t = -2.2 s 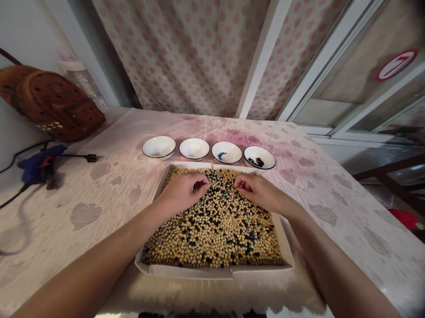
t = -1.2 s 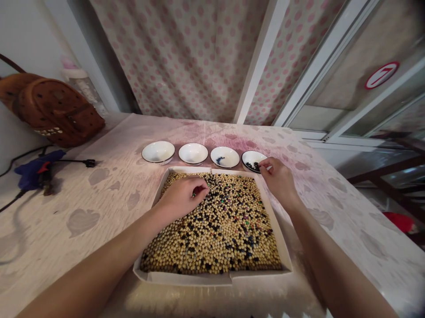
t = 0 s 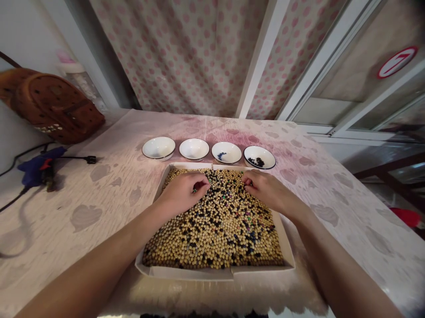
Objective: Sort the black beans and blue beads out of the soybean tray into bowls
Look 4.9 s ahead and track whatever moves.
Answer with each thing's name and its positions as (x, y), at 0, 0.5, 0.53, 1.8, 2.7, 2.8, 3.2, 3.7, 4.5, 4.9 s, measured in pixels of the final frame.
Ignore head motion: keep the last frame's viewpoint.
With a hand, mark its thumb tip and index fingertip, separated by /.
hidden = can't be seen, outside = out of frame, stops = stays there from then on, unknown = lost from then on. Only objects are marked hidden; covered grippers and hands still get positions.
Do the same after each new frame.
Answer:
black bean: hidden (242, 185) (242, 185) (262, 159) hidden hidden hidden hidden hidden hidden
black bean: hidden hidden hidden hidden hidden (240, 186) (239, 185) (262, 160) hidden hidden
right hand: (249, 186)/(244, 187) (248, 188)/(244, 188) (248, 187)/(244, 188) (265, 162)/(263, 159) (246, 190)/(240, 190) (246, 190)/(240, 191) (243, 188)/(242, 191) (266, 163)/(262, 161) (240, 192)/(236, 192) (240, 191)/(239, 194)

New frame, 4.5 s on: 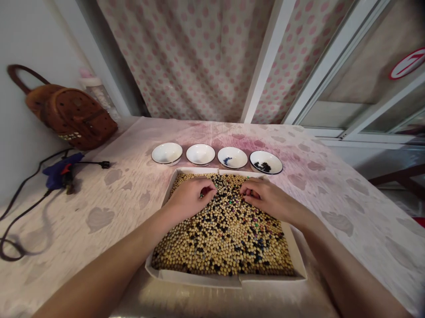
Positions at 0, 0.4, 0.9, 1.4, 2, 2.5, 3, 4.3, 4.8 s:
black bean: hidden hidden hidden hidden hidden (245, 194) (264, 166) hidden hidden
right hand: (246, 197)/(242, 197) (247, 196)/(245, 199) (250, 186)/(245, 186) (251, 190)/(246, 190) (250, 201)/(246, 201) (248, 195)/(244, 199) (269, 169)/(264, 167) (248, 201)/(243, 200) (245, 200)/(241, 202)

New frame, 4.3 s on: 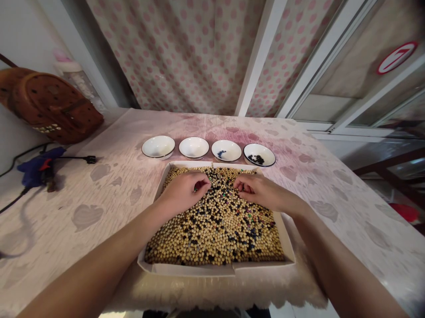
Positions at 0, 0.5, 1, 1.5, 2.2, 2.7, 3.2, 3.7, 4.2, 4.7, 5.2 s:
dark blue bead: hidden (234, 189) (240, 181) (242, 177) (236, 157) hidden hidden hidden hidden hidden hidden
dark blue bead: hidden hidden hidden hidden hidden hidden hidden hidden (227, 188) (235, 176) (246, 160)
right hand: (242, 193)/(237, 192) (238, 192)/(235, 194) (239, 181)/(236, 184) (241, 177)/(238, 183) (238, 158)/(235, 157) (239, 157)/(234, 156) (229, 194)/(223, 187) (229, 193)/(227, 192) (231, 190)/(230, 194) (237, 176)/(234, 178) (241, 162)/(242, 167)

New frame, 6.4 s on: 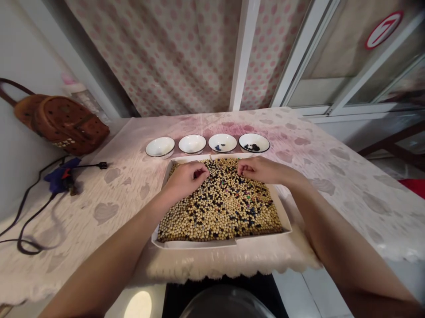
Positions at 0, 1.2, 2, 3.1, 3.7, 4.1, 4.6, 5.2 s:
dark blue bead: hidden (239, 170) (234, 145) (228, 144) hidden hidden hidden hidden
dark blue bead: hidden hidden hidden hidden hidden hidden (234, 183) (238, 151)
right hand: (246, 173)/(241, 176) (239, 174)/(242, 179) (235, 145)/(233, 146) (228, 147)/(226, 148) (240, 167)/(231, 170) (242, 180)/(237, 182) (240, 188)/(236, 187) (239, 153)/(238, 152)

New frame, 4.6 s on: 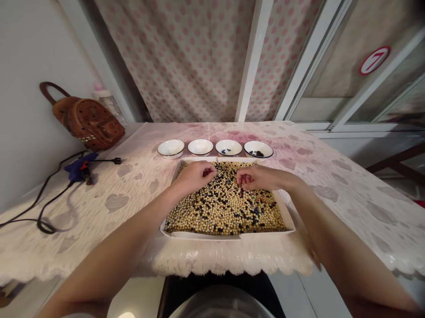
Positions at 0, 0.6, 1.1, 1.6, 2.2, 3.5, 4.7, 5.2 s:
dark blue bead: (239, 183) (244, 153) (236, 150) hidden hidden hidden hidden hidden
dark blue bead: hidden hidden hidden hidden hidden (242, 169) (253, 148) (252, 150)
right hand: (245, 188)/(241, 187) (244, 155)/(243, 155) (238, 151)/(234, 150) (248, 161)/(239, 165) (245, 181)/(239, 181) (242, 173)/(239, 173) (252, 150)/(246, 148) (250, 151)/(248, 148)

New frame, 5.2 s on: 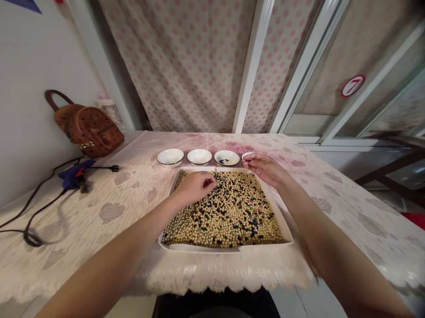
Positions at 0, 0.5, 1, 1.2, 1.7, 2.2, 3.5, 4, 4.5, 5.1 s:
dark blue bead: (250, 161) (237, 157) (231, 157) hidden hidden hidden hidden hidden hidden hidden
black bean: hidden hidden hidden hidden hidden hidden (237, 175) (262, 160) hidden hidden
right hand: (248, 162)/(246, 159) (235, 156)/(238, 156) (232, 160)/(231, 158) (240, 158)/(234, 158) (241, 178)/(233, 181) (236, 185)/(230, 183) (236, 175)/(239, 178) (264, 161)/(264, 162) (255, 163)/(253, 166) (232, 189)/(229, 189)

